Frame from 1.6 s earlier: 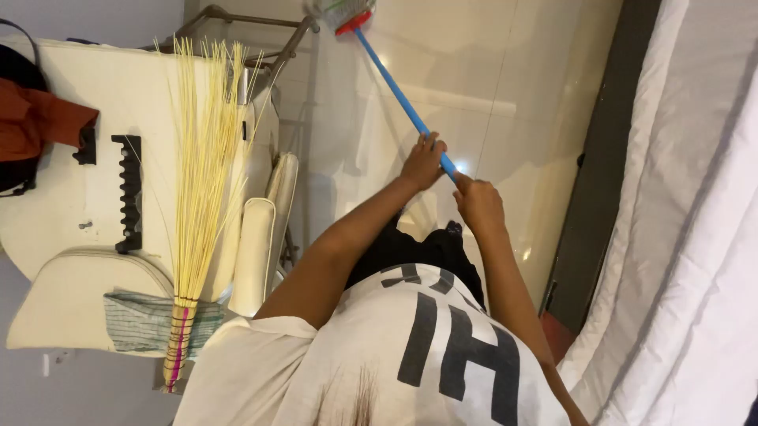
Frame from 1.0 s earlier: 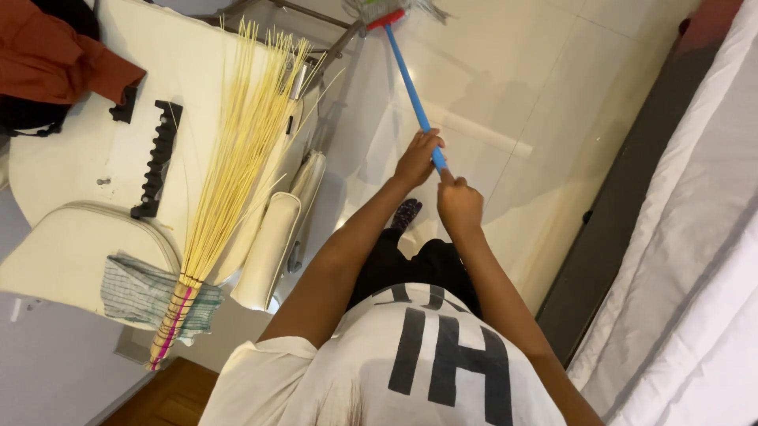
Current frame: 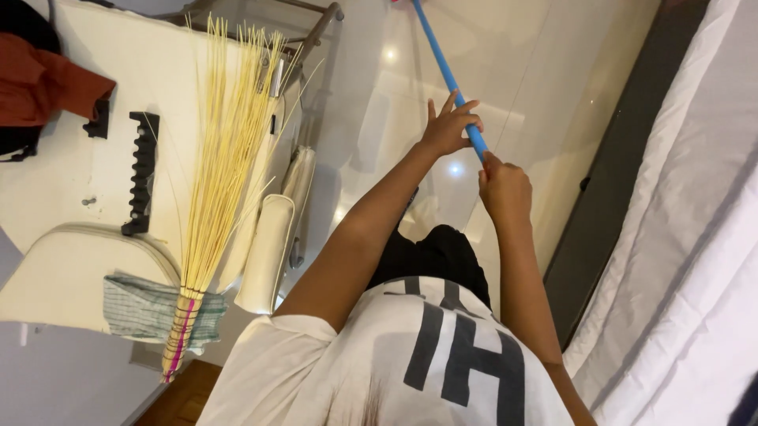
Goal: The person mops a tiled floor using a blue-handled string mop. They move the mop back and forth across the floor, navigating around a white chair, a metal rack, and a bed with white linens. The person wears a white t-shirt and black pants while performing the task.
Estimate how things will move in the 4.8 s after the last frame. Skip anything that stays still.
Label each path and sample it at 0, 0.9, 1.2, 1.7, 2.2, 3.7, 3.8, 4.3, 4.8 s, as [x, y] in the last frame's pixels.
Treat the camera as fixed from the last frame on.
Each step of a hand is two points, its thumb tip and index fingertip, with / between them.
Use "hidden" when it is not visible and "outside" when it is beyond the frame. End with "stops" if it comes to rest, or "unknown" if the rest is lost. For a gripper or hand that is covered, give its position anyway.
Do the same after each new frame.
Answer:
blue-handled string mop: [438, 54] [343, 113] [378, 133] [493, 107] [490, 153] [601, 263] [608, 258] [606, 218] [667, 176]
left hand: [474, 144]/[477, 133] [401, 157]/[397, 144] [450, 184]/[440, 176] [502, 166]/[524, 135] [489, 238]/[500, 217] [570, 310]/[581, 306] [575, 306]/[586, 301] [558, 276]/[574, 269] [591, 252]/[632, 237]
right hand: [482, 175]/[485, 157] [421, 192]/[419, 174] [472, 224]/[469, 211] [515, 207]/[523, 198] [520, 303]/[528, 287] [619, 394]/[626, 376] [626, 388]/[630, 372] [580, 339]/[592, 327] [617, 258]/[627, 248]

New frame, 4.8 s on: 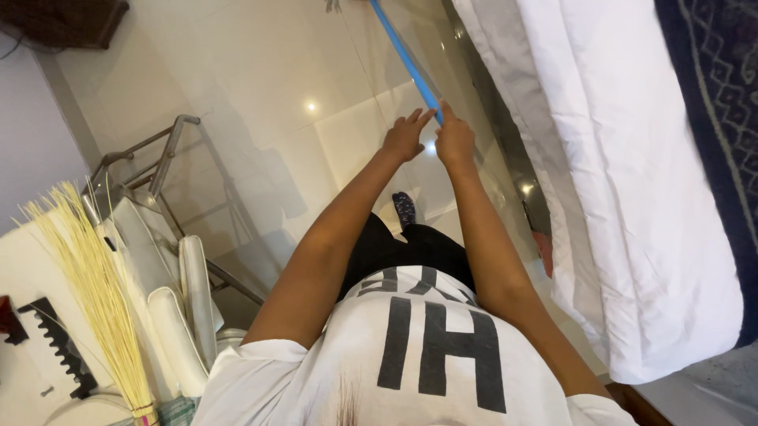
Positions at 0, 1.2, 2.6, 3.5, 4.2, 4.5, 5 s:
blue-handled string mop: [399, 47] [438, 78] [419, 131] [358, 143] [409, 132] [376, 128] [371, 125]
left hand: [427, 148]/[441, 110] [453, 180]/[472, 154] [494, 178]/[485, 169] [433, 156]/[421, 142] [472, 162]/[470, 160] [432, 165]/[429, 164] [424, 181]/[430, 176]
right hand: [436, 138]/[439, 123] [472, 193]/[474, 174] [572, 184]/[550, 196] [467, 167]/[453, 171] [527, 174]/[514, 180] [477, 190]/[463, 194] [460, 217]/[459, 199]

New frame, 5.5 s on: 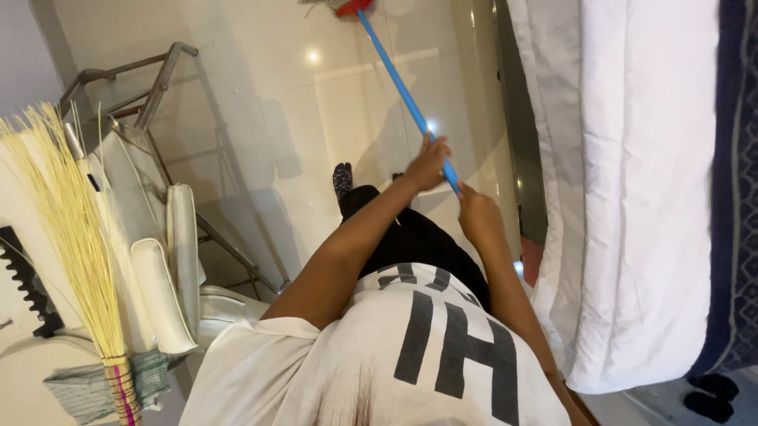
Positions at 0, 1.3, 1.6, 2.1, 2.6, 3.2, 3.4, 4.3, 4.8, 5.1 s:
blue-handled string mop: [392, 72] [352, 116] [308, 75] [243, 59] [214, 46] outside outside outside outside outside
left hand: [442, 183]/[448, 164] [431, 192]/[425, 190] [375, 151]/[371, 144] [337, 140]/[330, 127] [306, 129]/[296, 122] outside outside outside [354, 58]/[384, 20] [353, 13]/outside
right hand: [457, 207]/[461, 191] [434, 229]/[431, 210] [370, 183]/[368, 162] [334, 165]/[325, 145] [289, 158]/[292, 137] outside outside outside [395, 50]/[402, 40] outside

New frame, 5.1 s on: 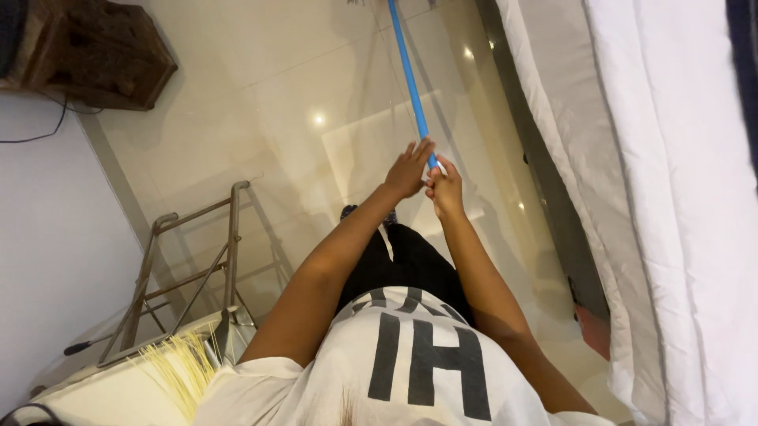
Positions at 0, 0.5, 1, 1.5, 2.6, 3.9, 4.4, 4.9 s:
blue-handled string mop: [405, 62] [441, 89] [457, 112] [355, 154] [446, 157] [389, 207] [449, 173] [486, 179]
left hand: [422, 184]/[433, 144] [457, 203]/[477, 178] [458, 192]/[463, 181] [422, 200]/[417, 190] [488, 197]/[488, 191] [481, 219]/[476, 210] [516, 206]/[522, 202] [520, 250]/[529, 254]
right hand: [436, 167]/[441, 156] [481, 216]/[482, 202] [465, 223]/[473, 213] [439, 247]/[436, 224] [510, 243]/[512, 235] [528, 256]/[522, 242] [570, 256]/[566, 245] [567, 313]/[572, 295]

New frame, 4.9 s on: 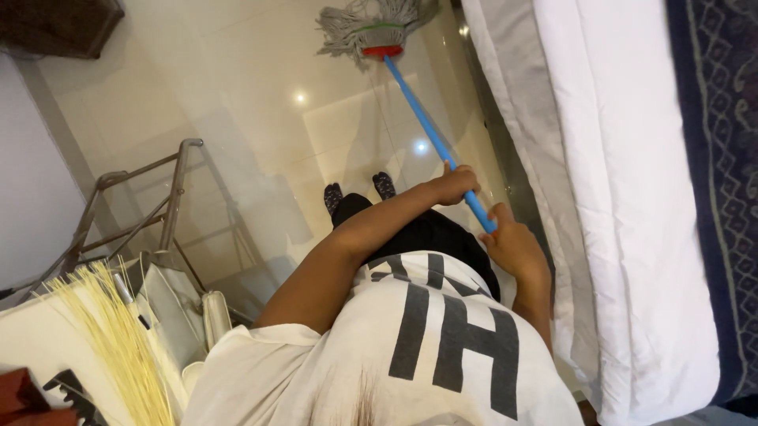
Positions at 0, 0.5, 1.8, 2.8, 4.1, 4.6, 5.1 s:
blue-handled string mop: [418, 111] [435, 51] [406, 82] [397, 98] [363, 161] [357, 159] [334, 163]
left hand: [461, 195]/[468, 199] [460, 157]/[472, 135] [468, 144]/[468, 127] [444, 159]/[446, 144] [418, 185]/[413, 177] [406, 180]/[404, 177] [398, 187]/[398, 188]
right hand: [483, 238]/[490, 222] [467, 164]/[472, 149] [504, 175]/[495, 153] [473, 206]/[470, 186] [438, 243]/[431, 219] [426, 244]/[418, 220] [424, 249]/[412, 229]

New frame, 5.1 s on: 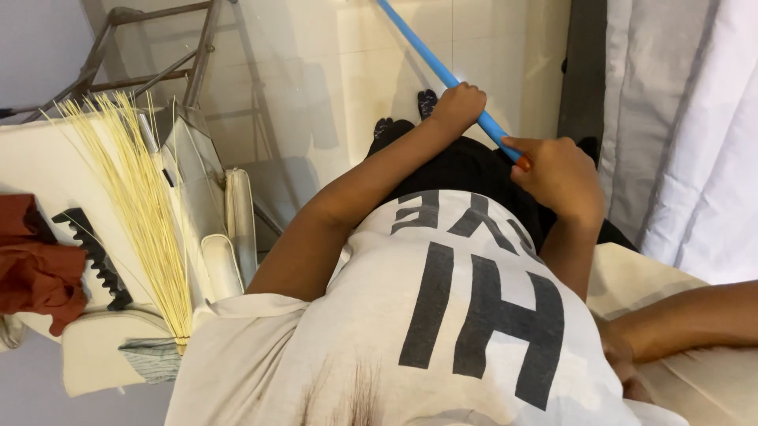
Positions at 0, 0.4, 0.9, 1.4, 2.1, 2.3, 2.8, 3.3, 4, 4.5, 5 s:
blue-handled string mop: [422, 49] [400, 50] [514, 52] [424, 66] [560, 62] [552, 66] [472, 59] [395, 54] [511, 24] outside outside
left hand: [473, 103]/[474, 105] [488, 110]/[486, 111] [534, 115]/[535, 113] [486, 137]/[484, 137] [557, 148]/[563, 149] [547, 155]/[551, 153] [505, 157]/[507, 154] [460, 121]/[464, 115] [561, 100]/[560, 102] [528, 83]/[543, 41] [556, 117]/[573, 73]
right hand: [518, 174]/[508, 148] [549, 165]/[537, 143] [559, 183]/[562, 154] [545, 190]/[547, 168] [568, 217]/[581, 195] [572, 223]/[583, 194] [567, 232]/[563, 188] [531, 164]/[522, 140] [624, 152]/[625, 135] [561, 113]/[567, 85] [585, 141]/[590, 121]

